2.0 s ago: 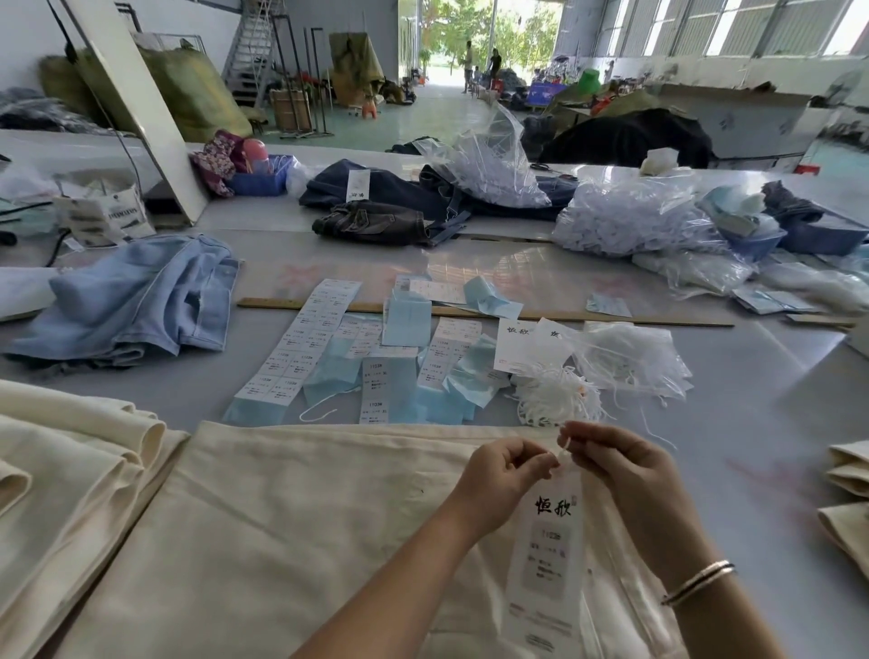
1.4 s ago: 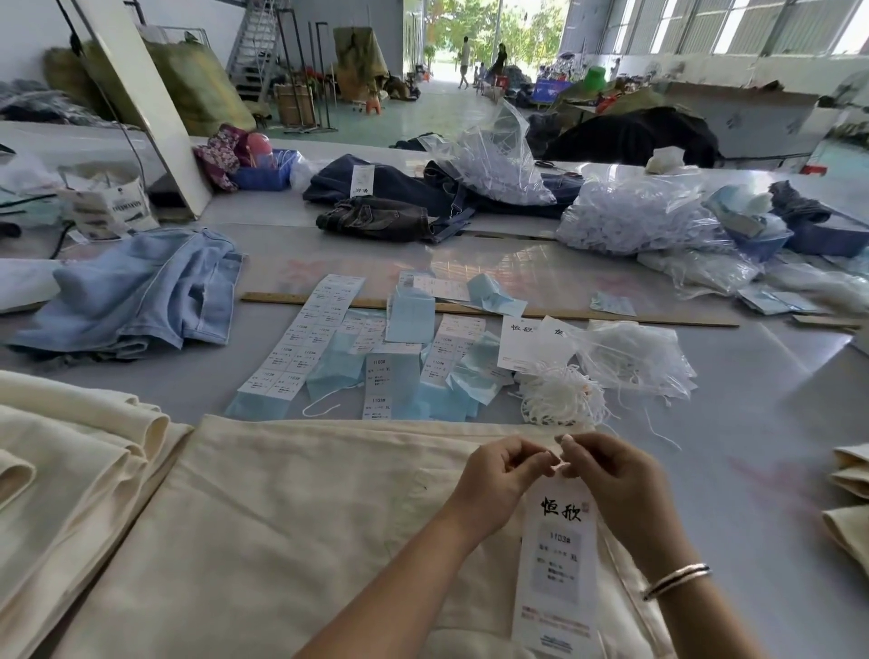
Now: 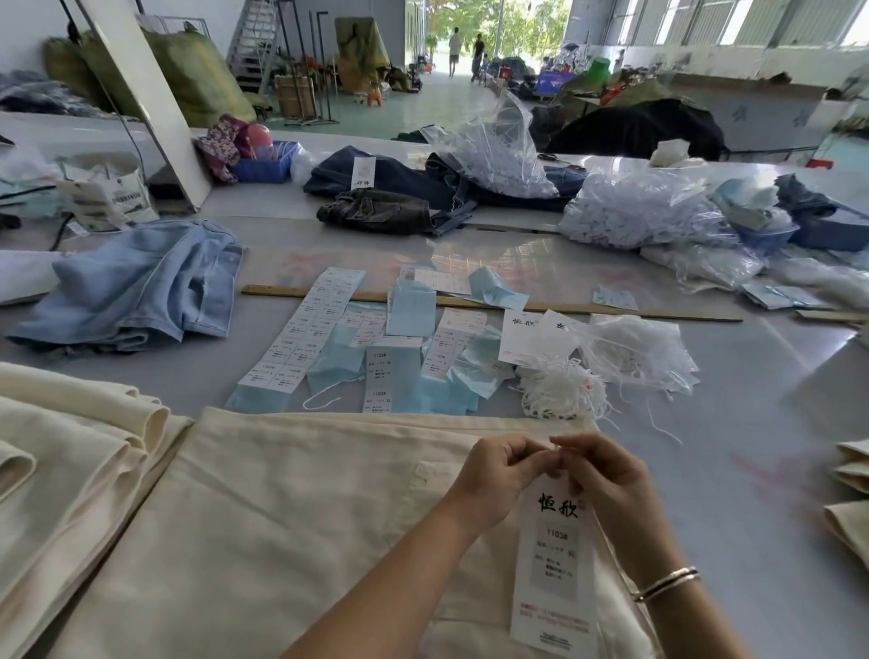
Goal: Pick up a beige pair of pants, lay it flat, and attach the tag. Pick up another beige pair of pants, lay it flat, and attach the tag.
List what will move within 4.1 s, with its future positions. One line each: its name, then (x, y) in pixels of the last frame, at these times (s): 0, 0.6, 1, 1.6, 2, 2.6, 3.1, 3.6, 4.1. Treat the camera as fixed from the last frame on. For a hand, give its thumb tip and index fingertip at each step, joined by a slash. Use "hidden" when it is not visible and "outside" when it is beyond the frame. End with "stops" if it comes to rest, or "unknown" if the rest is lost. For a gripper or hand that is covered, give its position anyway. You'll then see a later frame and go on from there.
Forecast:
white printed hang tag: (555, 563) (567, 571) (572, 573) (555, 557) (555, 557) hidden hidden hidden hidden
left hand: (555, 453)/(563, 463) (553, 467)/(560, 467) (547, 485)/(553, 485) (247, 488)/(234, 461) (168, 524)/(153, 477) unknown
right hand: (560, 457)/(549, 444) (553, 462)/(549, 453) (549, 486)/(545, 482) (643, 498)/(633, 465) (390, 510)/(339, 495) unknown

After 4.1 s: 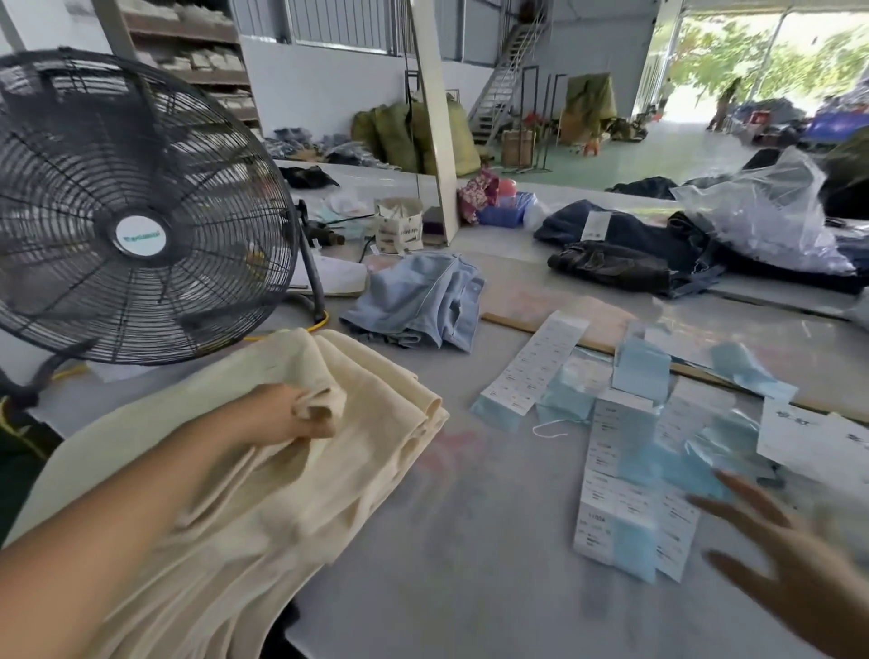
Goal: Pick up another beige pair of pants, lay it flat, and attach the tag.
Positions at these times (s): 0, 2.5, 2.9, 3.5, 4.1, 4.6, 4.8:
beige pants: hidden (584, 474) (558, 548) (540, 537) (498, 525) stops

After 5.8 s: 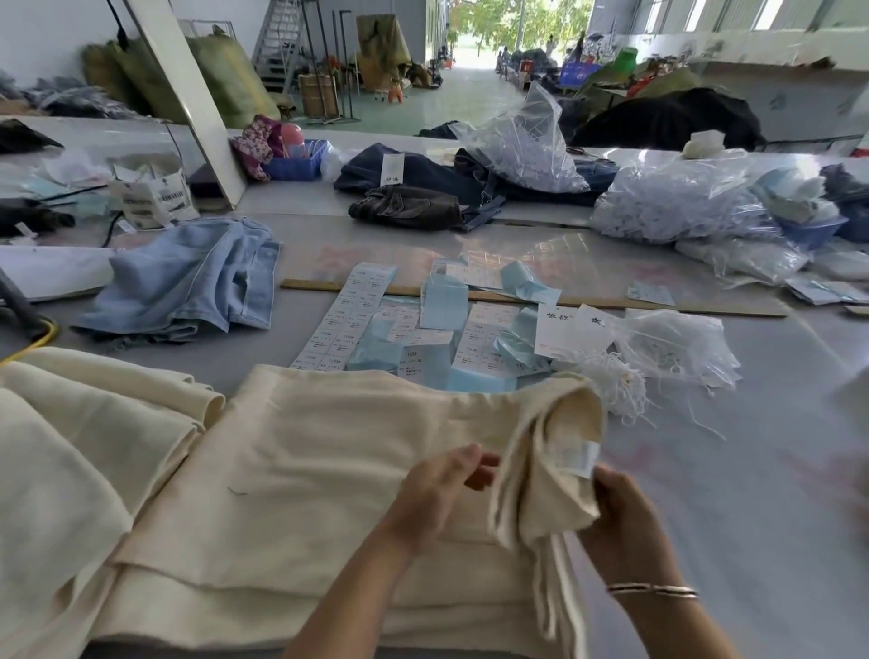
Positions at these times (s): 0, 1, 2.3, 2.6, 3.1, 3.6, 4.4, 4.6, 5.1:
beige pants: (346, 505) (395, 503) stops
white printed hang tag: (557, 332) (558, 322) (432, 407) (433, 405) (448, 406) (452, 453) (450, 455) (446, 456) (475, 471)
small white size sticker: hidden hidden (415, 363) (419, 338) (512, 353) (453, 452) (452, 454) hidden hidden
left hand: (479, 446)/(501, 463) (485, 506)/(487, 480) (428, 386)/(428, 377) (428, 391)/(426, 379) (427, 389)/(447, 387) (425, 429)/(444, 429) (446, 434)/(457, 430) (444, 433)/(455, 426) (470, 456)/(462, 403)
right hand: (578, 469)/(565, 469) (556, 329)/(560, 340) (439, 346)/(445, 358) (443, 331)/(448, 335) (533, 360)/(522, 363) (465, 455)/(462, 437) (448, 469)/(448, 462) (439, 496)/(440, 464) (578, 359)/(577, 359)

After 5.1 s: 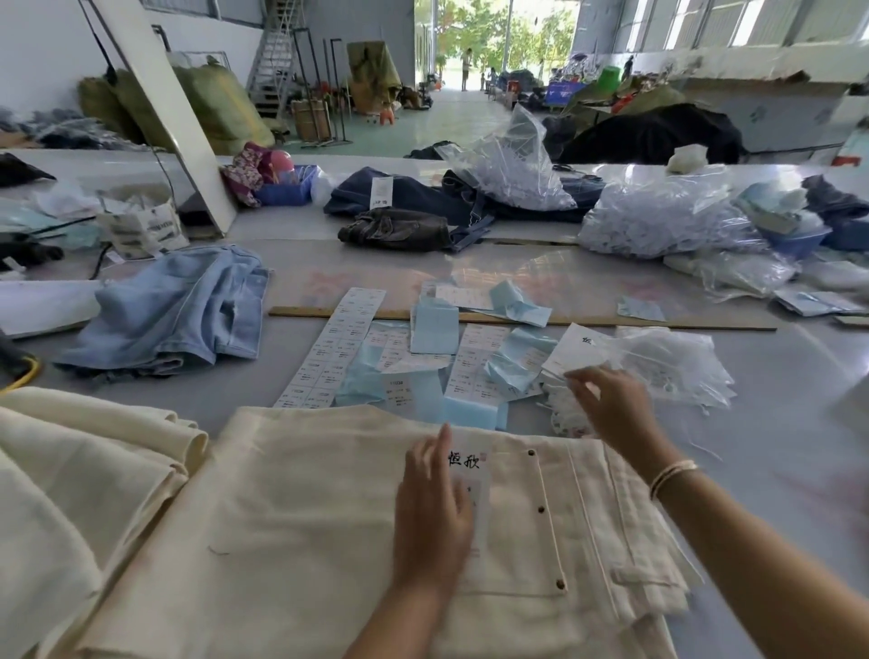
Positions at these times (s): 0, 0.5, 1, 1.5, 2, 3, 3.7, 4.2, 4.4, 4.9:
white printed hang tag: (464, 505) (466, 511) (463, 515) (463, 515) (463, 515) (472, 510) (472, 522) (475, 531) (476, 530) (478, 546)
white tag string: hidden hidden hidden (519, 399) (459, 411) (549, 449) (499, 441) (483, 458) (482, 458) (477, 466)
left hand: (460, 489)/(450, 434) (469, 491)/(476, 486) (541, 414)/(532, 372) (514, 405)/(515, 403) (455, 406)/(455, 406) (499, 475)/(470, 440) (450, 482)/(461, 454) (453, 493)/(468, 461) (453, 493)/(467, 459) (446, 476)/(474, 464)
right hand: (567, 383)/(567, 383) (562, 353)/(564, 362) (537, 411)/(541, 408) (542, 420)/(515, 404) (538, 427)/(529, 421) (562, 404)/(539, 411) (497, 445)/(477, 449) (483, 458)/(484, 472) (482, 462)/(488, 475) (475, 465)/(481, 476)

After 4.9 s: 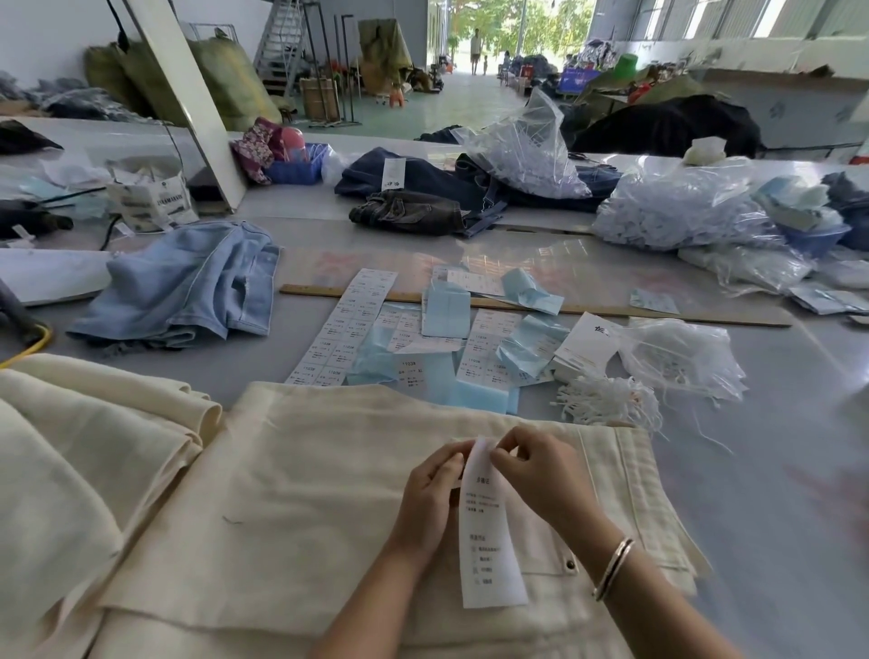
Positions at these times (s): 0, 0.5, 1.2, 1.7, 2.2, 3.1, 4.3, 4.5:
white printed hang tag: (489, 524) (492, 545) (548, 518) (573, 526) (605, 507) (616, 586) (606, 481) (601, 471)
small white size sticker: hidden hidden (546, 521) (574, 522) (607, 504) hidden hidden hidden
white tag string: (490, 447) (489, 460) (565, 412) (594, 432) (643, 426) (576, 426) (577, 404) (587, 398)
left hand: (459, 455)/(488, 445) (486, 461)/(492, 463) (554, 366)/(562, 382) (592, 399)/(593, 409) (593, 406)/(581, 411) (559, 425)/(569, 433) (545, 370)/(555, 376) (574, 391)/(584, 387)
right hand: (488, 446)/(494, 457) (481, 459)/(490, 471) (563, 404)/(556, 409) (600, 421)/(581, 422) (634, 414)/(629, 420) (578, 429)/(574, 430) (621, 432)/(595, 378) (588, 408)/(586, 379)

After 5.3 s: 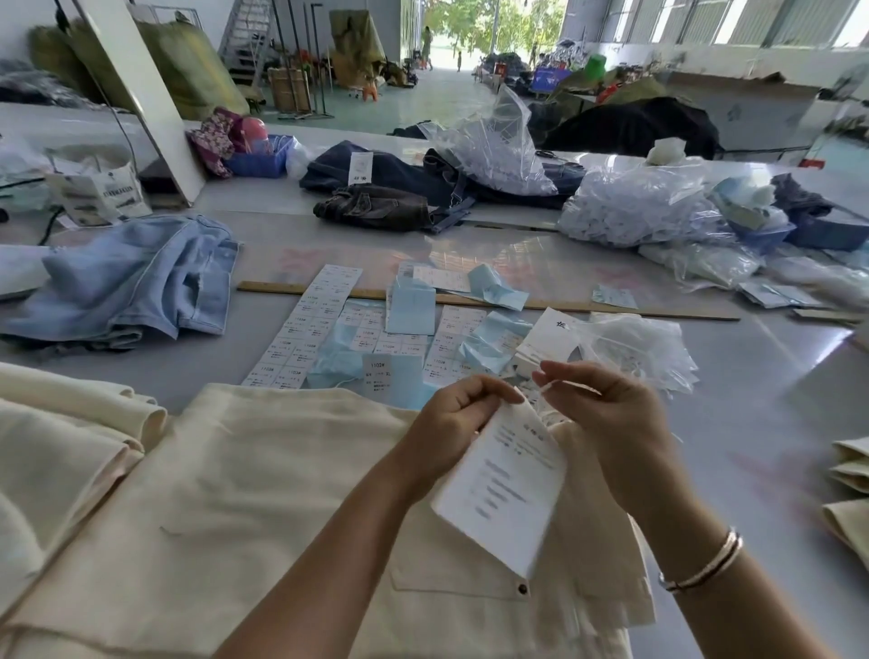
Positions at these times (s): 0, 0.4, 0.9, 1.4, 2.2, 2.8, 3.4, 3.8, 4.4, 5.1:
white printed hang tag: (502, 486) (498, 502) (543, 497) (496, 533) (509, 540) (519, 540) (516, 546) (515, 545) (494, 537) (494, 525)
white tag string: (532, 393) (522, 397) (511, 407) (513, 413) (505, 416) (515, 416) (510, 420) (517, 422) stops
left hand: (495, 394)/(522, 403) (491, 406)/(503, 407) (496, 398)/(495, 399) (511, 414)/(501, 400) (500, 409)/(488, 406) (503, 417)/(495, 413) (510, 419)/(498, 418) (501, 413)/(495, 413) stops
right hand: (541, 390)/(538, 366) (529, 391)/(527, 390) (527, 403)/(509, 392) (522, 399)/(499, 392) (515, 408)/(495, 390) (526, 399)/(493, 407) (514, 416)/(506, 407) (533, 417)/(518, 409) (531, 417)/(519, 408) (525, 419)/(517, 411)

